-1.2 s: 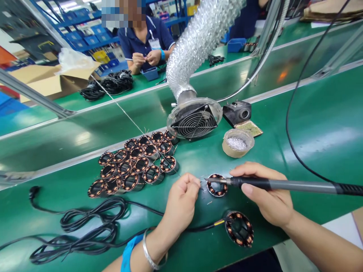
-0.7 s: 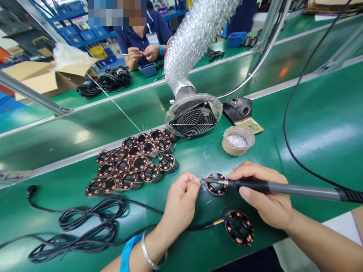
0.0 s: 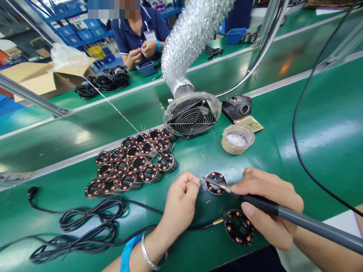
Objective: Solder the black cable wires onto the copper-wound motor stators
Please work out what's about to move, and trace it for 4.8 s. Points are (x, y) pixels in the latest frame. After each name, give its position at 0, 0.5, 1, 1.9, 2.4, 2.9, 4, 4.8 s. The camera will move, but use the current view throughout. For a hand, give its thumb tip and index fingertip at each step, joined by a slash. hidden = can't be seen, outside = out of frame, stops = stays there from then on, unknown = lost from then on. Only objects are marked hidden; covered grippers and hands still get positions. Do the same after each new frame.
soldering iron: (279, 211) (278, 205) (269, 211) (277, 212) (276, 212) (273, 212) (278, 214) (278, 214)
coiled black power cable: (93, 215) (92, 215) (84, 219) (89, 216) stops
right hand: (248, 203)/(232, 195) (244, 193)/(234, 180) (238, 198)/(219, 184) (245, 202)/(229, 191) (246, 204)/(228, 193) (244, 206)/(227, 197) (246, 205)/(229, 196) (247, 206)/(230, 199)

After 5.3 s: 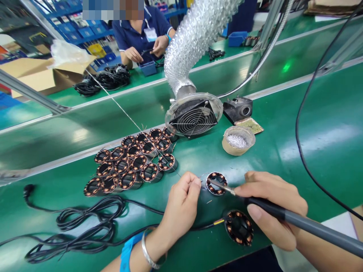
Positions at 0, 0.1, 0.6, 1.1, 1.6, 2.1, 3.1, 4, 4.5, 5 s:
soldering iron: (285, 215) (290, 215) (228, 200) (235, 204) (239, 205) (235, 192) (238, 193) (284, 192) (280, 195) (280, 209)
coiled black power cable: (91, 214) (91, 214) (86, 218) (84, 218) (87, 216) (89, 215) (93, 214) stops
left hand: (198, 178)/(198, 191) (197, 178)/(198, 191) (195, 178)/(197, 198) (200, 182)/(199, 195) (208, 180)/(201, 195) (205, 178)/(196, 192) (203, 180)/(196, 193) (202, 181)/(196, 195) stops
right hand: (251, 206)/(234, 196) (253, 203)/(238, 189) (207, 185)/(197, 188) (213, 190)/(203, 188) (216, 186)/(208, 189) (214, 185)/(208, 182) (217, 185)/(208, 177) (252, 189)/(241, 182) (249, 192)/(238, 188) (250, 203)/(236, 200)

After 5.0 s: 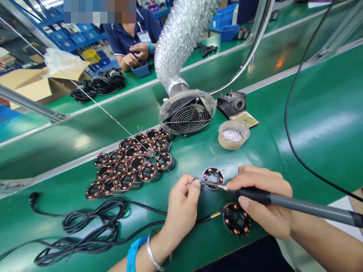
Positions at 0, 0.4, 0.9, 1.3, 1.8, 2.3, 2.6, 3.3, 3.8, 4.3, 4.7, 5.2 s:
soldering iron: (271, 198) (277, 201) (277, 200) (268, 167) (218, 181) (226, 180) (225, 180) (226, 179) (225, 179) (221, 176) (218, 177) (218, 178)
coiled black power cable: (95, 216) (95, 215) (95, 215) (92, 218) (88, 220) (90, 214) (91, 214) (98, 210) stops
left hand: (198, 177)/(194, 192) (199, 178)/(194, 192) (198, 178)/(194, 192) (198, 175)/(198, 190) (204, 181)/(200, 186) (193, 178)/(193, 186) (200, 176)/(200, 182) (203, 180)/(202, 187) (193, 178)/(192, 185) (197, 177)/(194, 184) (193, 178)/(193, 191) (197, 180)/(191, 189)
right hand: (243, 195)/(229, 192) (248, 197)/(232, 192) (248, 195)/(233, 189) (250, 156)/(245, 145) (210, 178)/(196, 177) (210, 178)/(200, 173) (209, 178)/(199, 173) (212, 176)/(202, 171) (210, 178)/(201, 171) (204, 174)/(196, 170) (205, 173)/(202, 176) (207, 174)/(204, 178)

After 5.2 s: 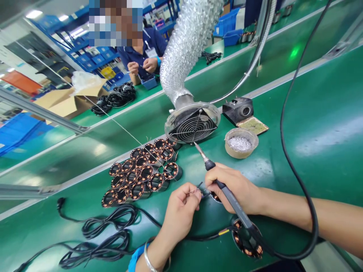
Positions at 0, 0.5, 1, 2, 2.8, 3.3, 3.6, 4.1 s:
soldering iron: (225, 190) (227, 190) (227, 191) (226, 192) (226, 192) (233, 189) (229, 189) (229, 192)
coiled black power cable: (111, 221) (112, 220) (113, 220) (112, 221) (114, 220) (110, 221) (108, 223) (102, 224)
left hand: (204, 191)/(198, 201) (203, 184)/(203, 200) (206, 187)/(200, 198) (204, 192)/(199, 198) (204, 184)/(203, 198) (199, 185)/(201, 193) (201, 186)/(202, 195) (206, 189)/(208, 198)
right hand: (214, 185)/(211, 190) (213, 184)/(210, 189) (213, 185)/(212, 192) (216, 186)/(212, 192) (212, 186)/(211, 192) (215, 182)/(210, 185) (212, 182)/(206, 181) (212, 186)/(204, 186)

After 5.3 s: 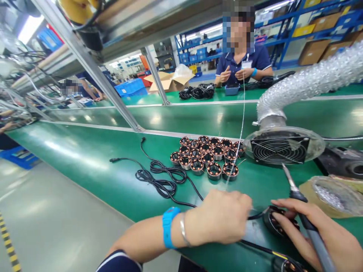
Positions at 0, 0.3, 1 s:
coiled black power cable: (168, 172) (169, 171) (140, 122)
coiled black power cable: (156, 184) (161, 185) (140, 128)
left hand: (240, 214)/(244, 211) (151, 184)/(163, 161) (125, 126)/(127, 124)

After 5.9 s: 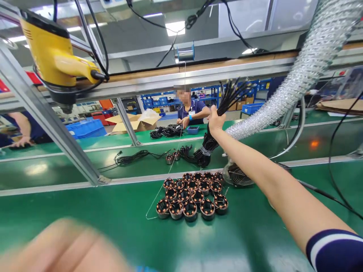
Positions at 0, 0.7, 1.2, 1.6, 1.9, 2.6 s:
wrapped bundle of black cables: (210, 138) (254, 107) outside hidden hidden outside

